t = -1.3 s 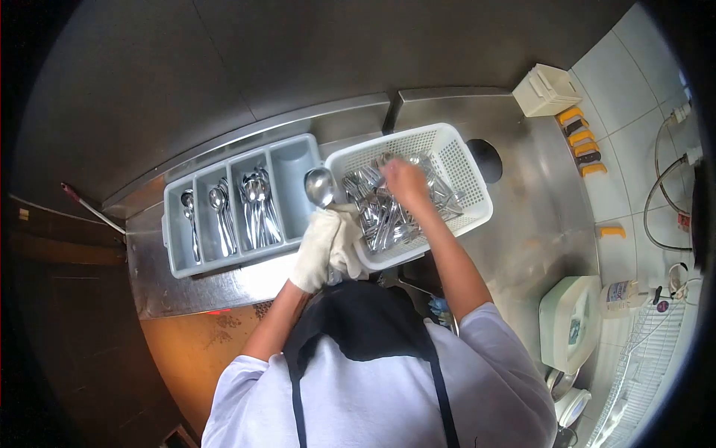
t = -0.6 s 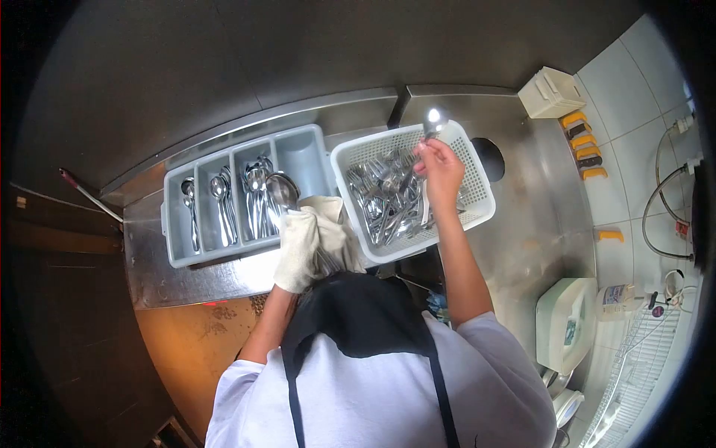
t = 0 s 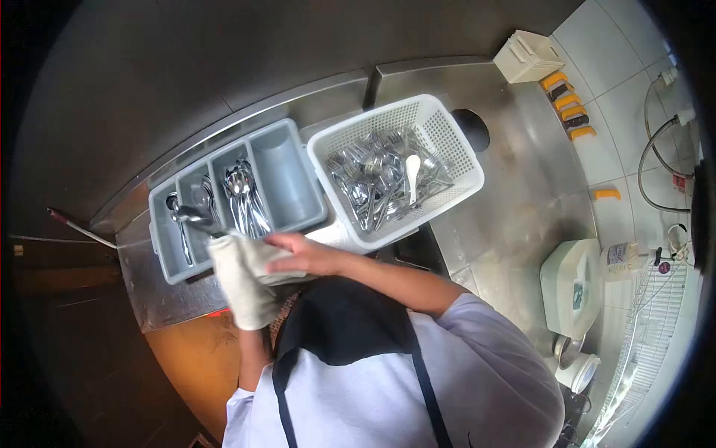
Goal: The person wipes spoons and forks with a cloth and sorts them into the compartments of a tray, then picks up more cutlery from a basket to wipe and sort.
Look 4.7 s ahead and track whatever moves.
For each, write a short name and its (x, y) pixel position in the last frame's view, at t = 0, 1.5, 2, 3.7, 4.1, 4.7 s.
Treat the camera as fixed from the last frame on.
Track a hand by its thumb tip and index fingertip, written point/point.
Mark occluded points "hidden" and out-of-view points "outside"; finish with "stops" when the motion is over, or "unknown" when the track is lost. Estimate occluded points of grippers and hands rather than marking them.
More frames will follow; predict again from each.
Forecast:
white cloth: (251, 273) (230, 289) (239, 302) (219, 329) (199, 326) (204, 328)
bunch of large steel spoons: (201, 222) (213, 281) (210, 285) (183, 320) stops
left hand: (227, 243)/(235, 236) (228, 299)/(235, 307) (237, 304)/(230, 302) (203, 334)/(202, 331) (198, 332)/(203, 332) (200, 343)/(193, 341)
right hand: (267, 269)/(257, 248) (222, 265)/(211, 250) (230, 294)/(228, 280) (201, 304)/(208, 304) (172, 311)/(184, 309) (178, 279)/(185, 277)

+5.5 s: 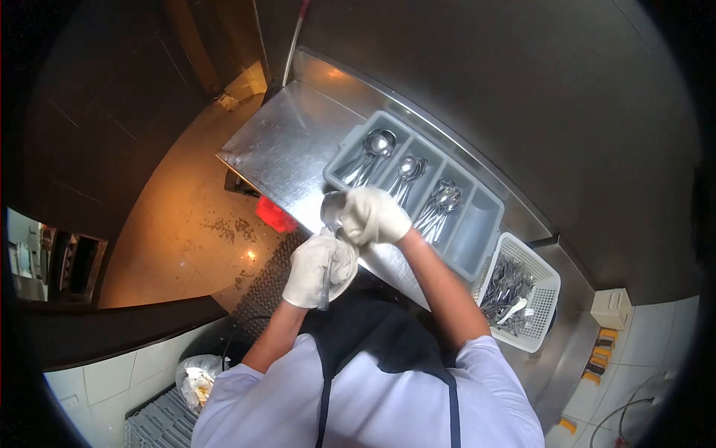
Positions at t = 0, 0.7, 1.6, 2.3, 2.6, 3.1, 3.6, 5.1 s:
white cloth: (343, 244) (347, 244) (341, 234) (347, 249) (346, 251) (344, 231) (308, 252) (430, 273)
bunch of large steel spoons: (332, 220) (355, 225) (321, 214) (346, 236) (349, 226) hidden hidden hidden
left hand: (334, 242)/(336, 248) (346, 250)/(331, 235) (332, 238)/(336, 246) (343, 272)/(338, 264) (341, 275)/(339, 257) (347, 246)/(340, 238) (365, 240)/(341, 219) (438, 258)/(421, 232)
right hand: (359, 230)/(359, 221) (365, 186)/(362, 190) (356, 172)/(346, 175) (364, 200)/(360, 198) (374, 191)/(366, 193) (348, 196)/(351, 199) (468, 293)/(466, 290) (493, 291)/(518, 288)

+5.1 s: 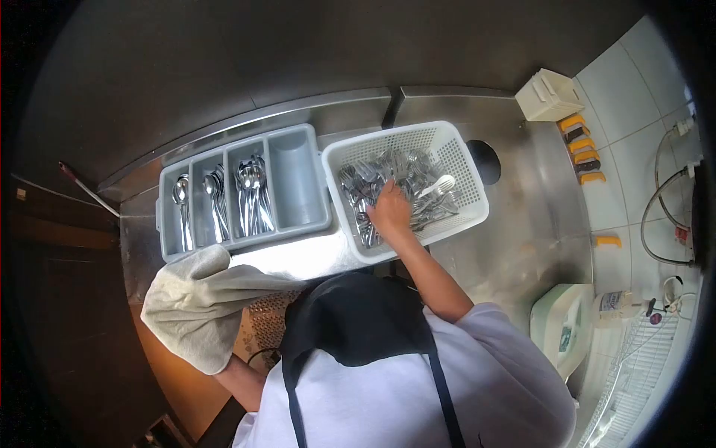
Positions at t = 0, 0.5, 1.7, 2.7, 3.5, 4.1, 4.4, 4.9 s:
white cloth: (201, 305) (187, 293) (193, 282) (361, 207) (351, 213) (339, 233) (336, 235) (319, 240)
bunch of forks and spoons: hidden (391, 182) (379, 177) (395, 164) (365, 186) (357, 203) (345, 199) (338, 207)
left hand: (187, 295)/(166, 286) (182, 278)/(166, 263) (196, 269)/(186, 251) (381, 197)/(383, 188) (379, 199)/(388, 209) (362, 214)/(369, 222) (352, 215)/(359, 216) (335, 215)/(345, 221)
right hand: (369, 208)/(395, 180) (382, 194)/(400, 183) (366, 189)/(382, 173) (380, 163)/(380, 155) (394, 149)/(392, 146) (381, 158)/(362, 152) (356, 171)/(363, 142) (347, 169)/(344, 146)

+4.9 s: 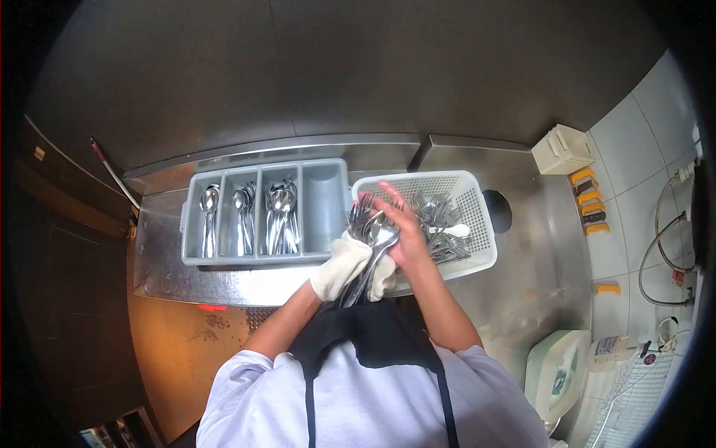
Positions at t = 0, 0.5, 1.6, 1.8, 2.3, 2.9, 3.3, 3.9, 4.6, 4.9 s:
white cloth: (347, 267) (340, 266) (334, 269) (330, 270) (323, 269) (340, 283) (311, 276) (200, 365) (280, 302) (225, 286)
bunch of forks and spoons: (368, 240) (351, 232) (346, 241) (344, 241) (335, 238) (343, 252) (304, 242) (127, 383) (219, 298) (215, 272)
left hand: (364, 246)/(373, 252) (365, 276)/(371, 273) (354, 253)/(359, 251) (333, 252)/(332, 255) (317, 249)/(309, 254) (357, 275)/(359, 277) (289, 257)/(285, 252) (181, 365)/(136, 348) (242, 300)/(244, 308) (235, 283)/(236, 279)
right hand: (382, 207)/(380, 186) (362, 202)/(358, 186) (367, 226)/(366, 214) (370, 223)/(372, 211) (356, 228)/(370, 212) (347, 239)/(353, 242) (356, 281)/(347, 255) (344, 311)/(331, 304) (299, 285)/(285, 260) (225, 268)/(227, 248)

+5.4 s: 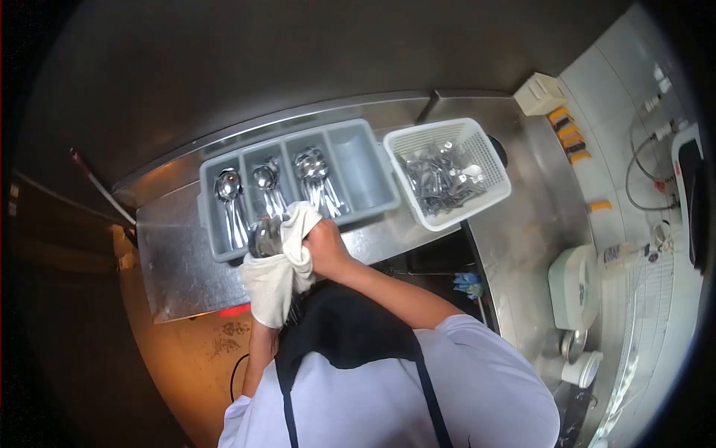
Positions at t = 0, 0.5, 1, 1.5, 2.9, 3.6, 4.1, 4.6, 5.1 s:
white cloth: (280, 267) (305, 252) (349, 246) (357, 241) (329, 255) (321, 254) (312, 271) (305, 269) (340, 240)
bunch of forks and spoons: (266, 242) (282, 236) (321, 229) (329, 230) (313, 232) (288, 258) (289, 251) (285, 251) (317, 222)
small steel fork: hidden hidden (359, 188) (366, 169) (352, 172) stops
left hand: (289, 255)/(283, 243) (300, 258)/(302, 259) (341, 239)/(341, 240) (355, 243)/(350, 255) (338, 263)/(332, 270) (323, 274)/(316, 284) (325, 268)/(317, 274) (315, 271)/(308, 278) (345, 243)/(336, 247)
right hand: (292, 240)/(291, 225) (321, 213)/(319, 202) (346, 225)/(346, 220) (355, 196)/(349, 208) (335, 220)/(332, 205) (340, 179)/(330, 183) (308, 234)/(305, 238) (299, 243)/(296, 235) (345, 197)/(340, 195)

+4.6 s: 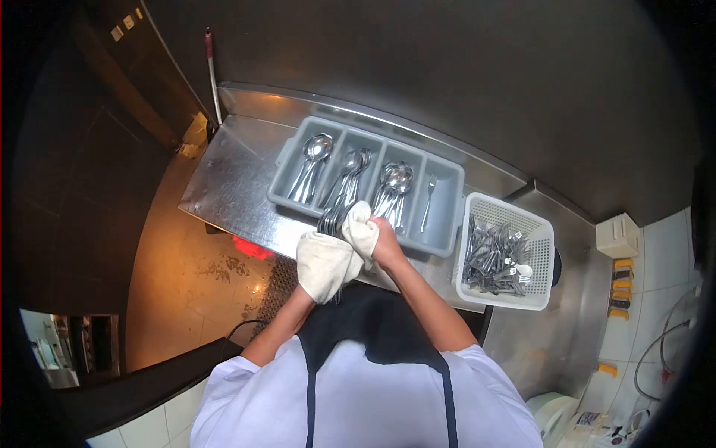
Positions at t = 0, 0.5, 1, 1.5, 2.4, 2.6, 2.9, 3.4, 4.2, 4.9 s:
white cloth: (338, 253) (383, 250) (387, 249) (361, 247) (318, 246) (306, 254) (299, 253) (318, 239) (299, 248) (301, 247)
bunch of forks and spoons: (332, 226) (374, 223) (380, 222) (350, 219) (299, 226) (287, 229) (283, 227) (306, 225) (276, 237) (286, 238)
small steel fork: hidden (391, 240) (434, 205) stops
left hand: (345, 260)/(335, 261) (385, 255)/(375, 254) (398, 268)/(371, 258) (359, 257)/(348, 256) (323, 255)/(311, 256) (314, 257)/(302, 261) (323, 249)/(313, 249) (324, 247)/(316, 251) (294, 261)/(288, 263) (307, 261)/(303, 267)
right hand: (348, 229)/(350, 222) (410, 218)/(408, 214) (422, 215)/(413, 214) (386, 220)/(392, 209) (333, 204)/(326, 200) (309, 210)/(307, 212) (303, 226)/(303, 216) (336, 186)/(334, 179) (319, 196)/(312, 199) (301, 191)/(294, 199)

